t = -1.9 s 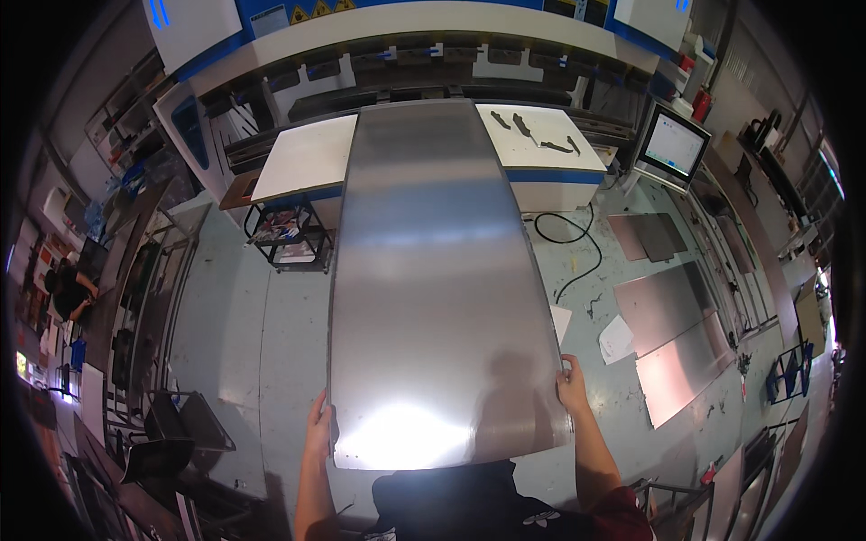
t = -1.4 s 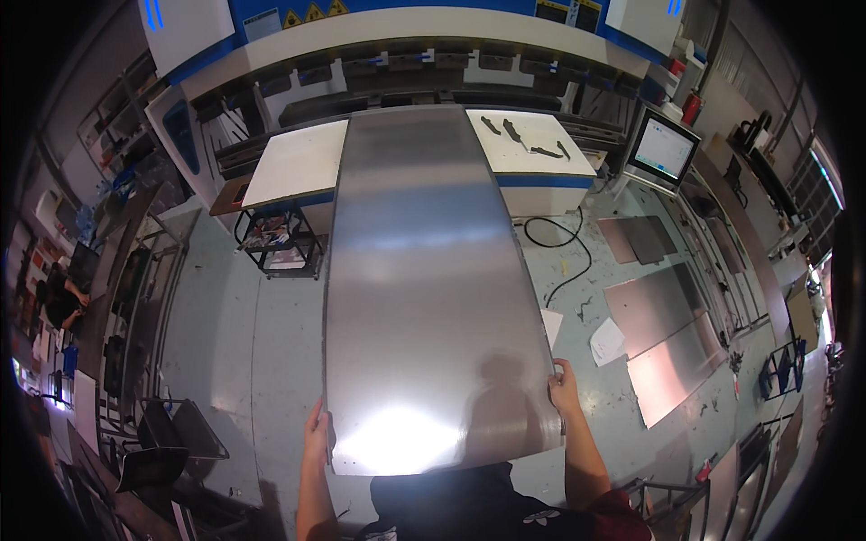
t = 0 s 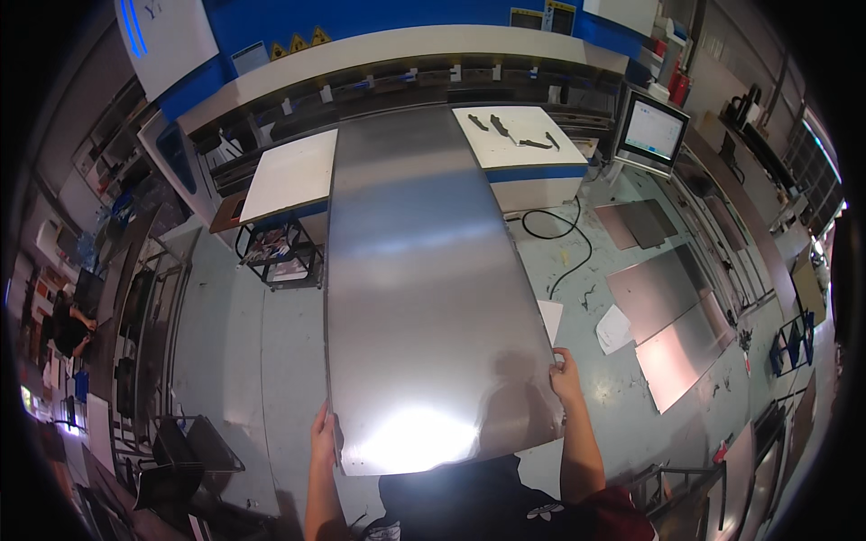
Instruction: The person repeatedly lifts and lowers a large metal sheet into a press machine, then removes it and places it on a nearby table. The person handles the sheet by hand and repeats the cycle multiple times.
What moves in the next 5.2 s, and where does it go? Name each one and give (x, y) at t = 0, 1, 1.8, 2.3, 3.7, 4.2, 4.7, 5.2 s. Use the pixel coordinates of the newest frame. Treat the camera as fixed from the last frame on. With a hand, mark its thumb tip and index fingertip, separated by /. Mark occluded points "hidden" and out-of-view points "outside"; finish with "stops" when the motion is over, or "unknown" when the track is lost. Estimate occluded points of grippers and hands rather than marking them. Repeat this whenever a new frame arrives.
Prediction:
large stainless steel sheet: (417, 252) (416, 254) (415, 261) (413, 256) (387, 1) (401, 0) outside (497, 128)
left hand: (333, 416)/(330, 402) (333, 415)/(329, 401) (327, 413)/(321, 397) (281, 405)/(279, 376) unknown
right hand: (551, 370)/(553, 353) (550, 370)/(552, 353) (554, 364)/(556, 348) (584, 339)/(582, 312) unknown

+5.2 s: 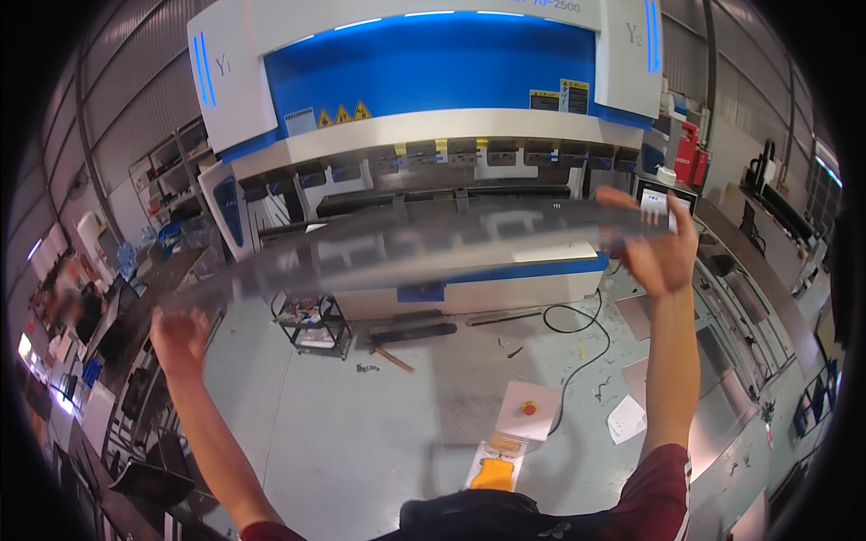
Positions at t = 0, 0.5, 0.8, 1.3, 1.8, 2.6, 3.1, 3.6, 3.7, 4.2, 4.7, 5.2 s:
large stainless steel sheet: (419, 246) (422, 331) (422, 336) stops
left hand: (154, 312)/(173, 301) (323, 457)/(319, 444) (325, 473)/(323, 463) stops
right hand: (671, 194)/(609, 188) (539, 441)/(549, 419) (536, 462)/(541, 442) (540, 456)/(544, 437) stops

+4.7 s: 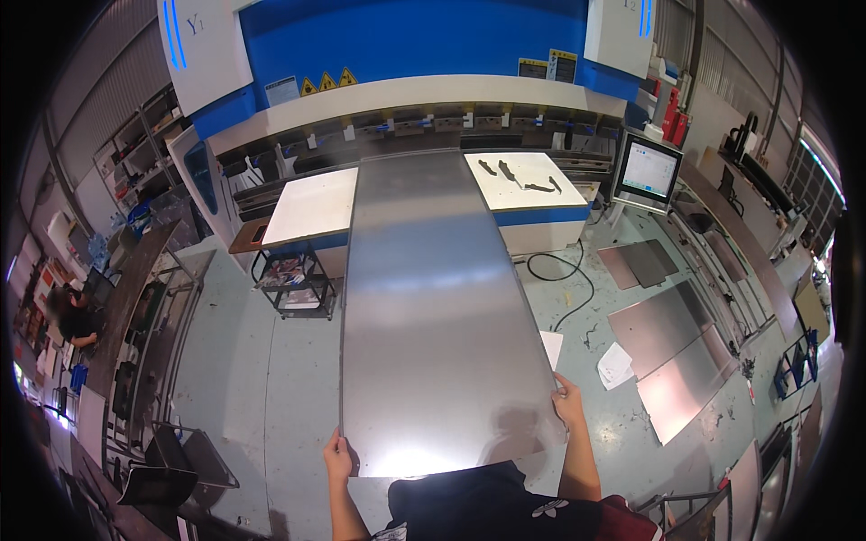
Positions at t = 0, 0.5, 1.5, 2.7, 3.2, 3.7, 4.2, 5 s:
large stainless steel sheet: (430, 284) (432, 284) (430, 282) (400, 47) (407, 53) (413, 259) (411, 284) (348, 292)
left hand: (341, 439)/(338, 428) (341, 439)/(337, 428) (342, 438)/(333, 424) outside outside (198, 323)/(214, 315) (331, 431)/(329, 425) (331, 411)/(342, 405)

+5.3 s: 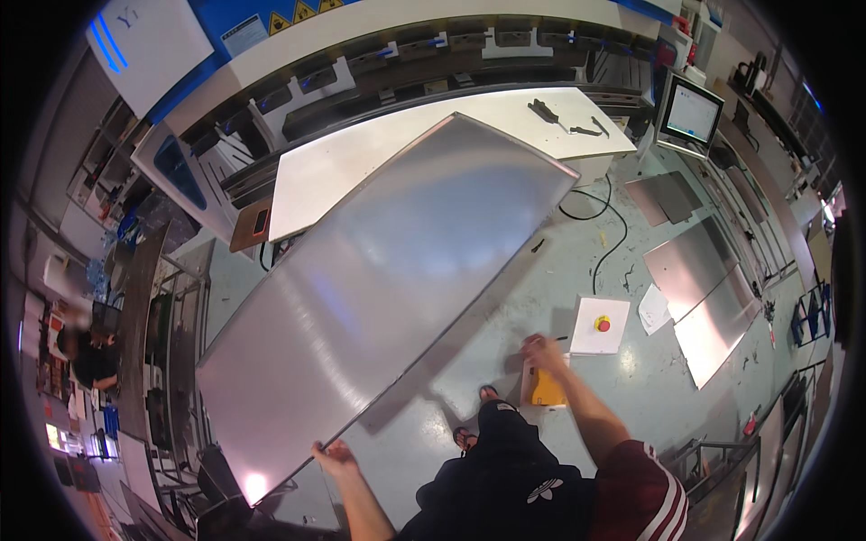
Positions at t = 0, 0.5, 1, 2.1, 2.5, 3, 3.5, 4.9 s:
large stainless steel sheet: (379, 277) (374, 248) (374, 275) (473, 321) (476, 319) (492, 356) (460, 389) (520, 271)
left hand: (313, 442)/(318, 438) (274, 425)/(279, 426) (232, 371)/(240, 373) (512, 532)/(517, 525) outside (542, 482)/(540, 475) outside (449, 469)/(441, 475)
right hand: (527, 346)/(525, 345) (557, 184)/(575, 182) (641, 307)/(648, 328) (632, 435)/(627, 446) (630, 431)/(625, 442) (579, 483)/(569, 486) (599, 380)/(598, 369) (650, 402)/(651, 395)

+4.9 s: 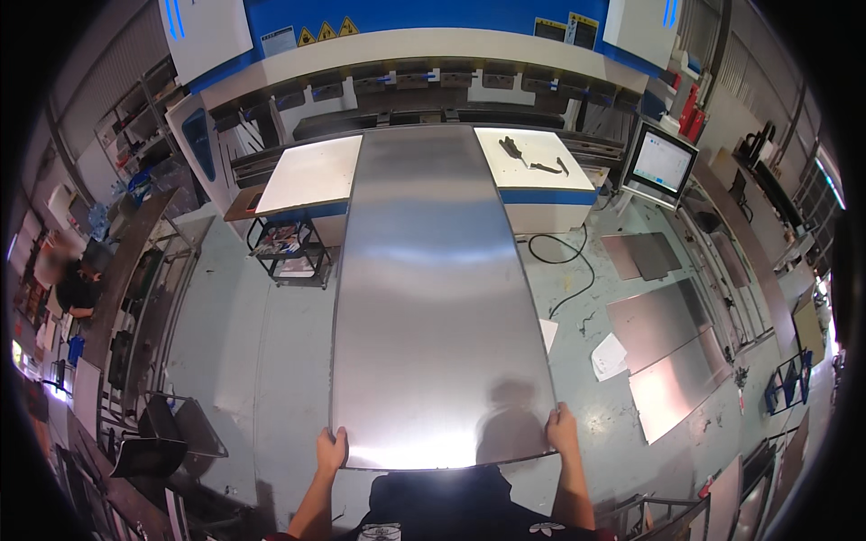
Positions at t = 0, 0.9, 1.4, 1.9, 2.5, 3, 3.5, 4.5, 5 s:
large stainless steel sheet: (433, 260) (425, 251) (419, 255) (414, 260) (424, 255) (425, 254) (426, 254) (409, 262) (420, 255)
left hand: (342, 429)/(336, 436) (326, 416)/(328, 415) (327, 416)/(329, 414) (325, 419)/(330, 418) stops
right hand: (554, 413)/(558, 408) (550, 402)/(552, 379) stops

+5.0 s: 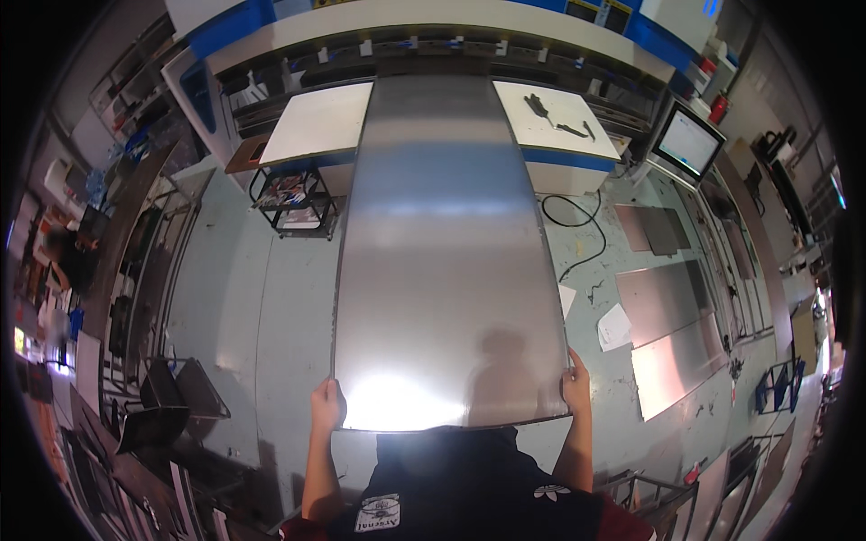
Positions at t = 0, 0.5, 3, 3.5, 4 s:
large stainless steel sheet: (444, 212) (450, 217) hidden hidden outside

